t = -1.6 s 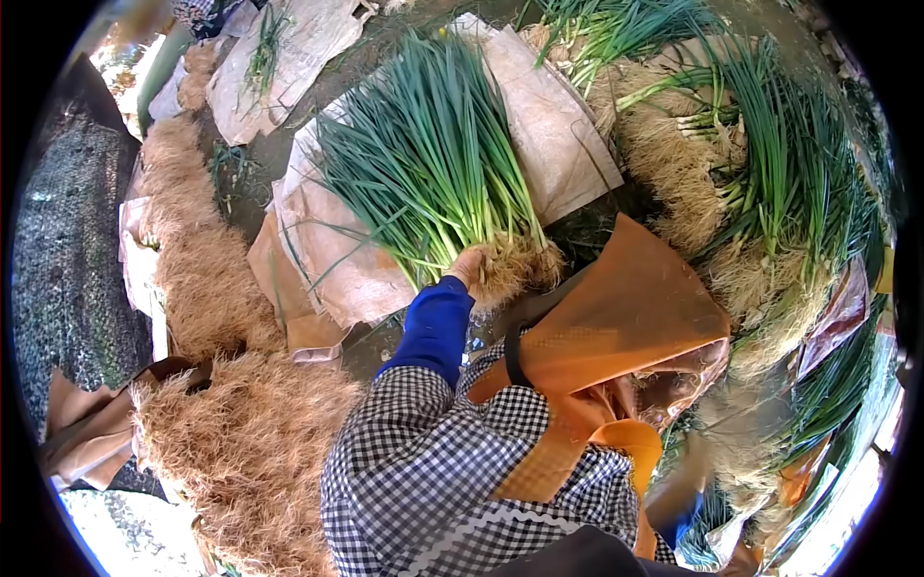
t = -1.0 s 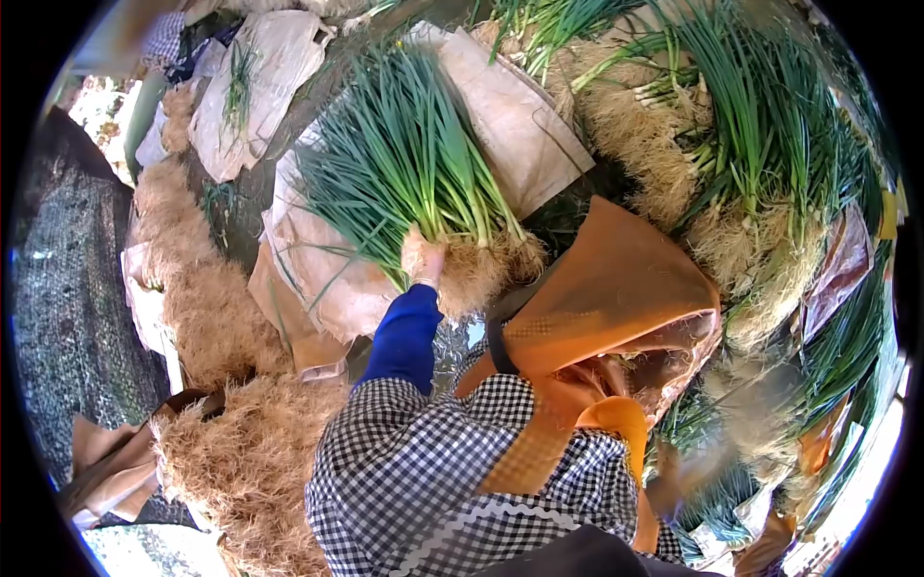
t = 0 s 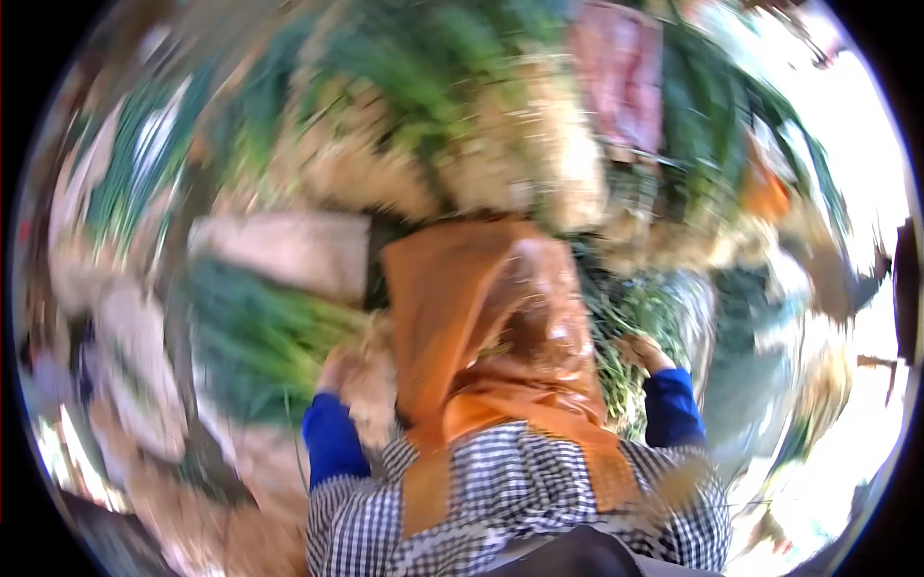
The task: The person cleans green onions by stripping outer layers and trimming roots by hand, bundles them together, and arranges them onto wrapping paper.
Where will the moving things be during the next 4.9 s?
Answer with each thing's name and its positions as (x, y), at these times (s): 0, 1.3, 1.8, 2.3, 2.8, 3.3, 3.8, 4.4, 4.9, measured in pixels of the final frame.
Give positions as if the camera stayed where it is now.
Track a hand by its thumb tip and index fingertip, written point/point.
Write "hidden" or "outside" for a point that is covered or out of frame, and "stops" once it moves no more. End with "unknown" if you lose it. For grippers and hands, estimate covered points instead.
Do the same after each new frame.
bunch of green onions: hidden (687, 216) (675, 230) (689, 223) (659, 202) (676, 206) (668, 212) (680, 137) (634, 166)
left hand: (357, 360)/(364, 354) (635, 310)/(638, 315) (637, 302)/(637, 308) (644, 291)/(655, 308) (613, 292)/(619, 300) (629, 301)/(621, 297) (629, 305)/(631, 300) (653, 241)/(665, 249) (641, 281)/(638, 273)
right hand: (629, 355)/(627, 355) (676, 279)/(670, 289) (670, 267)/(666, 268) (684, 350)/(673, 347) (675, 329)/(679, 320) (660, 250)/(661, 251) (679, 349)/(683, 342) (675, 295)/(666, 295) (695, 273)/(693, 278)

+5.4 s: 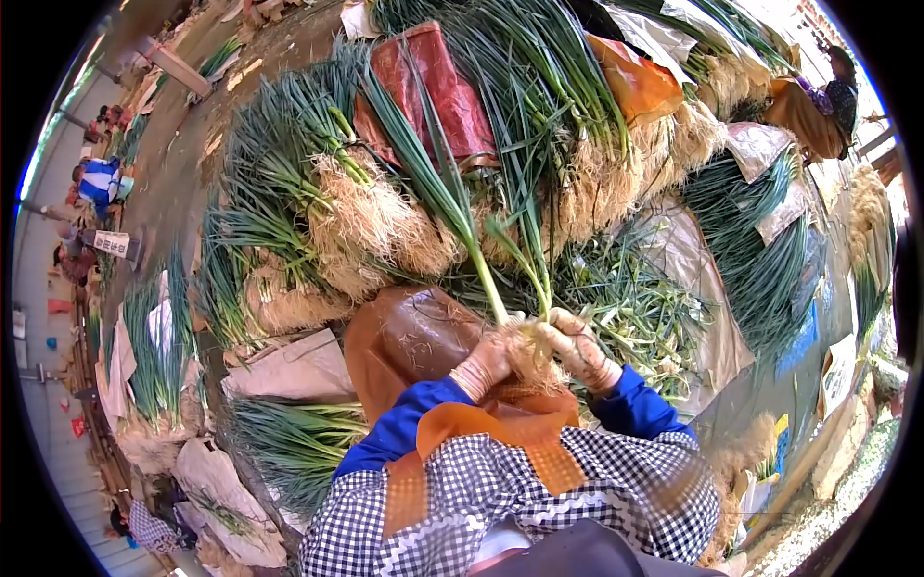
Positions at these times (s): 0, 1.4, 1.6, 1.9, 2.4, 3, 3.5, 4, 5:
bunch of green onions: (462, 228) (488, 243) (485, 237) (487, 238) (483, 233) (446, 189) (436, 191) (490, 231) (482, 234)
left hand: (525, 323)/(531, 318) (517, 325)/(527, 326) (503, 316)/(510, 321) (504, 318)/(516, 321) (502, 316)/(513, 320) (502, 309)/(509, 284) (501, 295)/(507, 287) (532, 325)/(533, 315) (524, 327)/(519, 311)
right hand: (545, 331)/(542, 333) (537, 272)/(538, 284) (563, 354)/(564, 365) (550, 282)/(540, 289) (570, 359)/(563, 365) (568, 130)/(583, 134) (570, 143)/(582, 145) (548, 284)/(553, 280) (515, 266)/(515, 268)

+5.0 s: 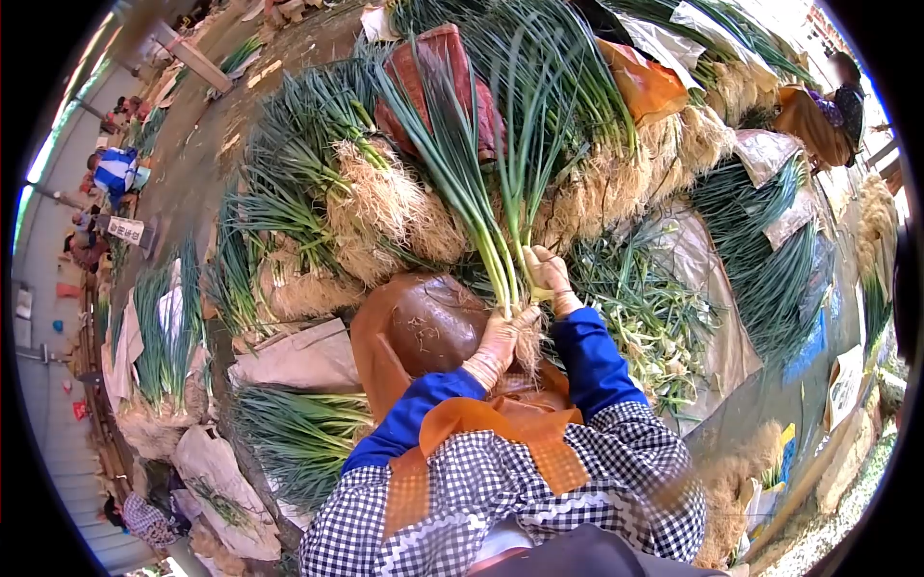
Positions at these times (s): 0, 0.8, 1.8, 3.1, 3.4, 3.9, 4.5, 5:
bunch of green onions: (494, 224) (496, 224) (485, 216) (493, 222) (504, 222) (409, 175) (467, 209) (481, 226)
left hand: (533, 314)/(528, 299) (514, 309)/(523, 302) (499, 307)/(518, 298) (523, 321)/(527, 296) (544, 318)/(545, 298) (450, 266)/(459, 249) (528, 281)/(534, 272) (543, 310)/(544, 300)
right hand: (526, 257)/(526, 259) (577, 256)/(548, 259) (522, 282)/(517, 273) (538, 277)/(528, 287) (548, 283)/(547, 291) (619, 287)/(633, 289) (568, 227)/(572, 227) (551, 245)/(565, 245)

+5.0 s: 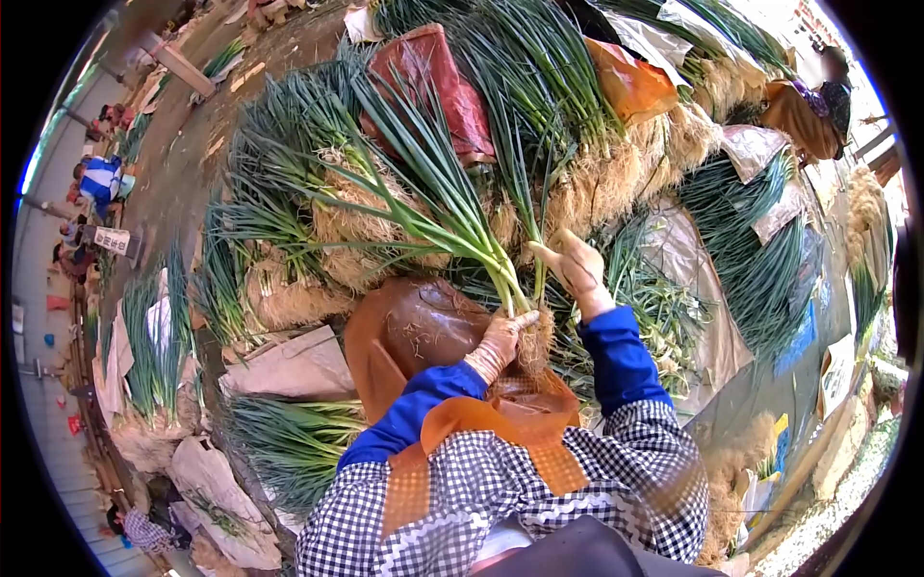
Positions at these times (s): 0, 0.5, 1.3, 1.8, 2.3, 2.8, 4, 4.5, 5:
bunch of green onions: (469, 231) (471, 230) (475, 231) (465, 233) (455, 224) (390, 187) (479, 227) (474, 227) (483, 226)
left hand: (534, 314)/(535, 304) (525, 308)/(519, 296) (517, 306)/(513, 296) (513, 311)/(513, 295) (491, 308)/(505, 292) (442, 290)/(439, 277) (515, 309)/(521, 302) (521, 319)/(520, 309) (528, 318)/(527, 306)
right hand: (541, 249)/(555, 249) (582, 330)/(585, 332) (560, 306)/(555, 308) (573, 296)/(583, 293) (558, 348)/(561, 341) (578, 240)/(584, 242) (564, 321)/(568, 332) (519, 232)/(542, 233) (555, 220)/(556, 231)

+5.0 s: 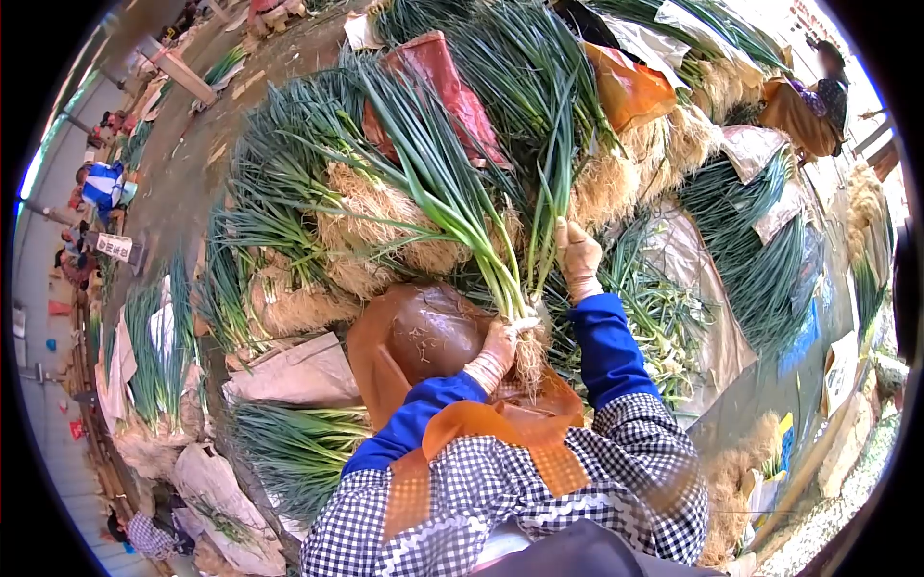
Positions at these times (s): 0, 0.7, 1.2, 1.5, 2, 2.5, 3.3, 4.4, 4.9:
bunch of green onions: (487, 231) (482, 237) (477, 231) (480, 232) (478, 229) (480, 229) (471, 228) (472, 232) (436, 197)
left hand: (532, 322)/(531, 311) (531, 321)/(528, 311) (518, 312)/(519, 304) (511, 313)/(515, 306) (520, 317)/(521, 309) (515, 312)/(519, 302) (517, 316)/(516, 302) (501, 312)/(508, 302) (488, 308)/(494, 279)
right hand: (558, 224)/(558, 235) (529, 255)/(531, 251) (539, 262)/(524, 265) (597, 355)/(595, 347) (535, 224)/(536, 231) (562, 293)/(567, 293) (544, 256)/(543, 246) (564, 351)/(567, 347) (570, 160)/(580, 154)

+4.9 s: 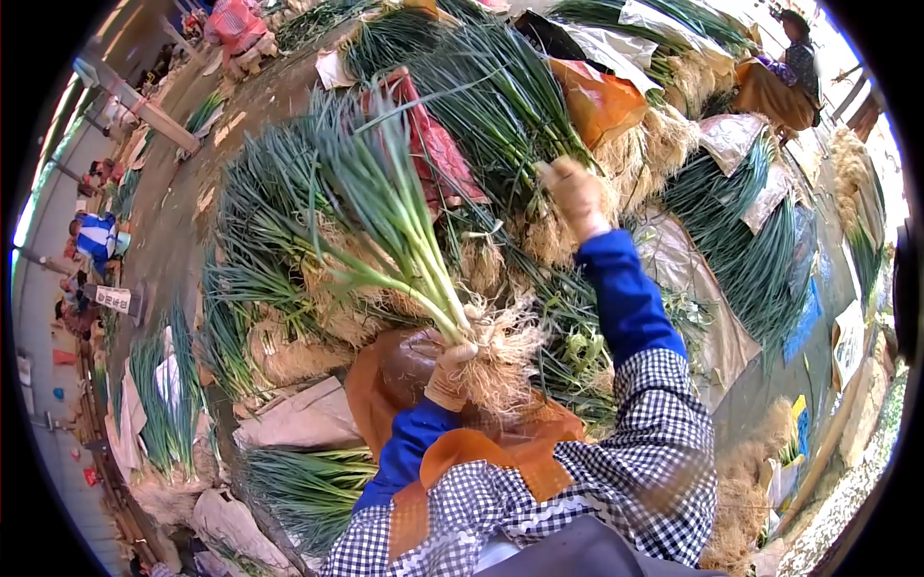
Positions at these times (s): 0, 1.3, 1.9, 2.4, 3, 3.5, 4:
bunch of green onions: (411, 245) (459, 276) (458, 276) (452, 274) stops
left hand: (474, 349)/(478, 319) (505, 359)/(516, 343) (505, 358)/(515, 342) (502, 363)/(509, 345) (506, 357)/(508, 341) (499, 365)/(508, 342) (504, 358)/(507, 338)
right hand: (543, 186)/(553, 179) (543, 297)/(543, 312) (515, 309)/(523, 314) (510, 263)/(525, 262) (579, 347)/(585, 340) (512, 265)/(503, 276) (525, 332)/(520, 301)

